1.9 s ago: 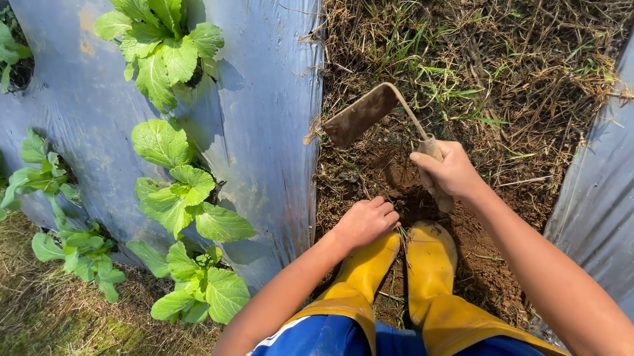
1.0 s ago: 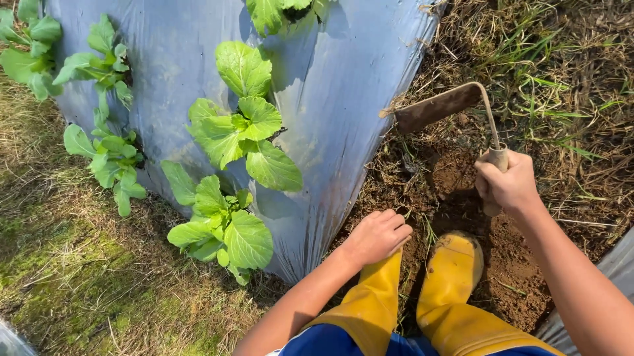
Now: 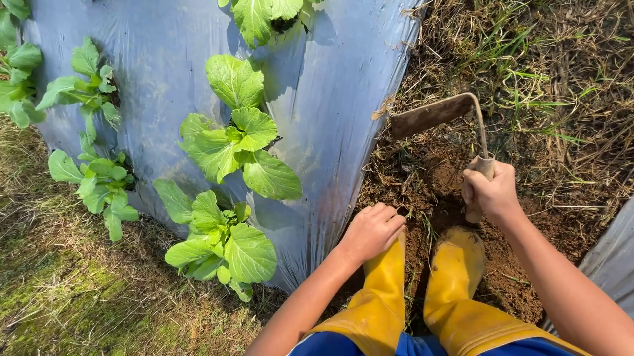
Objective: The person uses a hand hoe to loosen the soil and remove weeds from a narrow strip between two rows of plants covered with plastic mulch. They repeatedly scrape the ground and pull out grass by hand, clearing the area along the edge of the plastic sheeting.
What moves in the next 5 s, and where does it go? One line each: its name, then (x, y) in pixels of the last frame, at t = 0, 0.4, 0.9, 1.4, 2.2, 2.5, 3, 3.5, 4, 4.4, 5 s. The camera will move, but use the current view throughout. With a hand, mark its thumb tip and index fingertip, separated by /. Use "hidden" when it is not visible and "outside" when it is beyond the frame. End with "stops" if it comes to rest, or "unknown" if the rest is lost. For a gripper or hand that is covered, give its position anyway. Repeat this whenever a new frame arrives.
hand hoe with wooden handle: (442, 111) (425, 123) (458, 128) (482, 117) (472, 115) (477, 113) (467, 114) (493, 93) (467, 101) (467, 116) (429, 115)
left hand: (404, 225)/(399, 224) (398, 217)/(400, 212) (377, 141)/(374, 148) (379, 138)/(375, 145) (381, 136)/(377, 142) (383, 135)/(380, 139) (405, 127)/(397, 132) (379, 157)/(383, 149) (392, 191)/(398, 187) (395, 193)/(403, 190) (398, 197)/(404, 194)
right hand: (463, 171)/(467, 186) (452, 180)/(456, 193) (475, 191)/(476, 204) (484, 180)/(483, 195) (473, 179)/(472, 191) (478, 178)/(476, 187) (474, 176)/(472, 188) (479, 161)/(475, 176) (475, 169)/(475, 183) (491, 184)/(494, 196) (463, 181)/(469, 192)

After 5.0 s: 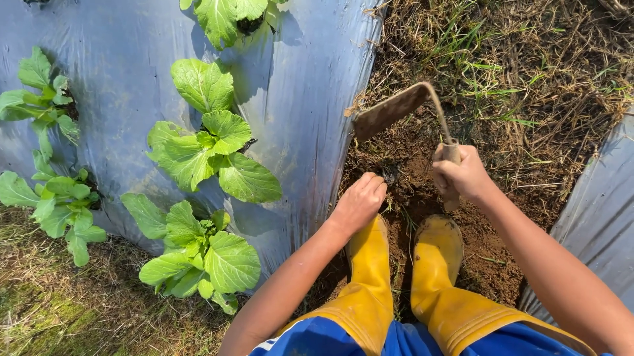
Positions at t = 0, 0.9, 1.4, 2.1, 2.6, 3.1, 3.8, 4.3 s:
hand hoe with wooden handle: (398, 106) (412, 109) (396, 122) (367, 156) (400, 106) (399, 148) (466, 99) (477, 100)
left hand: (377, 190)/(382, 186) (400, 212)/(408, 207) (403, 217)/(410, 213) (402, 219)/(407, 217) (385, 214)/(403, 201) (386, 213)/(409, 198) (388, 213)/(376, 194) (402, 212)/(406, 201)
right hand: (436, 167)/(443, 176) (451, 167)/(463, 179) (444, 174)/(453, 184) (426, 184)/(435, 191) (443, 160)/(450, 169) (453, 191)/(464, 206) (482, 165)/(488, 176) (481, 166)/(482, 176)

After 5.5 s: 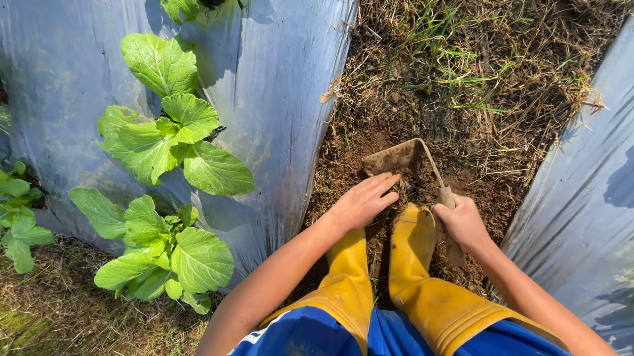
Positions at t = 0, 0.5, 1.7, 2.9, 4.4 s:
hand hoe with wooden handle: (399, 155) (392, 141) (411, 92) (389, 119) (373, 130)
left hand: (369, 203)/(392, 198) (377, 206)/(385, 198) (354, 188)/(359, 187) (355, 198)/(353, 189) (341, 199)/(341, 199)
right hand: (436, 212)/(439, 227) (419, 193)/(420, 206) (415, 160)/(418, 168) (408, 172)/(408, 175) (390, 187)/(394, 199)

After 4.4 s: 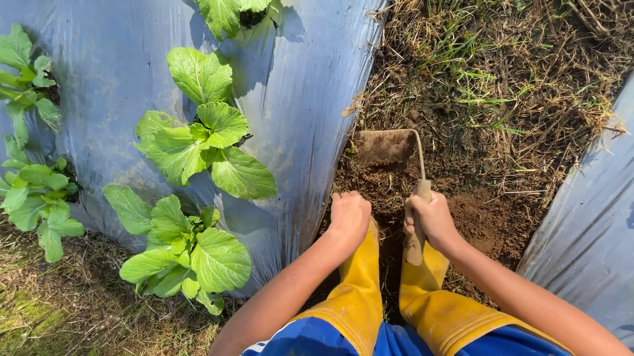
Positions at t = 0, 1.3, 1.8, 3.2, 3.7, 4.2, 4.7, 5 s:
hand hoe with wooden handle: (391, 145) (426, 110) (425, 106) (391, 155) (427, 102) (388, 118) (368, 140) (378, 124)
left hand: (356, 212)/(356, 211) (350, 194)/(350, 192) (345, 193)/(346, 191) (351, 188)/(357, 187) (360, 201)/(358, 182) (394, 229)/(396, 210) (392, 229)/(395, 215) (388, 225)/(382, 216)
right hand: (406, 202)/(410, 213) (437, 177)/(440, 187) (437, 176)/(440, 189) (451, 198)/(463, 201) (437, 175)/(442, 180) (414, 178)/(420, 186) (413, 185)/(422, 194) (420, 178)/(429, 185)

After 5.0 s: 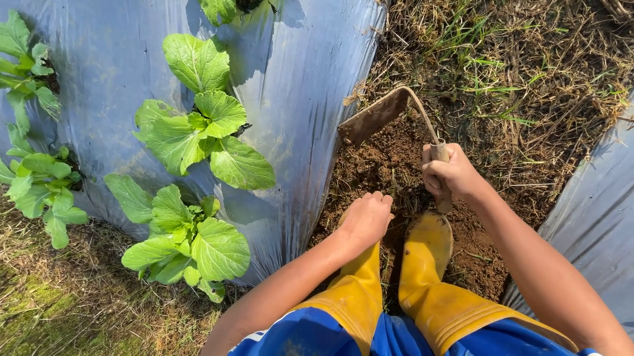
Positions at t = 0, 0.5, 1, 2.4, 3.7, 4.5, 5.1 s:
hand hoe with wooden handle: (382, 113) (386, 145) (385, 156) (446, 104) (443, 131) (451, 152) (462, 153)
clump of weeds and soil: hidden hidden hidden (418, 194) (418, 194) (438, 193) (443, 196)
left hand: (389, 216)/(384, 207) (400, 221)/(398, 209) (401, 226)/(398, 215) (407, 222)/(411, 210) (400, 218)/(402, 207) (427, 217)/(430, 206) (429, 211)/(428, 199)
right hand: (423, 169)/(433, 176) (432, 194)/(438, 208) (436, 194)/(446, 204) (465, 175)/(471, 190) (467, 193)/(468, 208) (483, 214)/(487, 227) (477, 215)/(475, 229)

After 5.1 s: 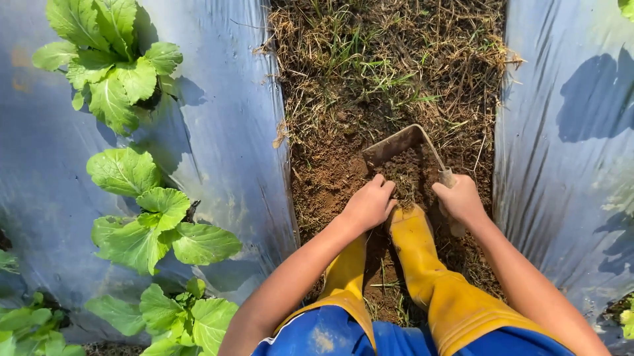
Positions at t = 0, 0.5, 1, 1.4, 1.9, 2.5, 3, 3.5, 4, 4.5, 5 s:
hand hoe with wooden handle: (399, 142) (417, 148) (429, 159) (483, 238) (489, 273) (492, 250) (497, 223) (449, 164) (460, 162) (441, 174) (421, 182)
clump of weeds and soil: (403, 184) (410, 186) (416, 191) (459, 257) (462, 297) (450, 272) (450, 272) hidden hidden hidden hidden
left hand: (394, 204)/(389, 194) (402, 213)/(400, 194) (414, 210)/(412, 196) (448, 265)/(463, 253) (457, 302)/(495, 301) (470, 278)/(491, 278) (432, 251)/(464, 253) (375, 196)/(378, 185) (388, 190)/(386, 190) (385, 191)/(380, 192) (383, 197)/(379, 195)
right hand: (436, 190)/(439, 204) (445, 199)/(448, 210) (446, 211)/(448, 216) (484, 290)/(478, 296) (481, 324)/(471, 336) (481, 304)/(472, 315) (495, 278)/(482, 292) (465, 214)/(455, 225) (466, 213)/(455, 228) (450, 217)/(441, 230) (439, 225)/(434, 244)

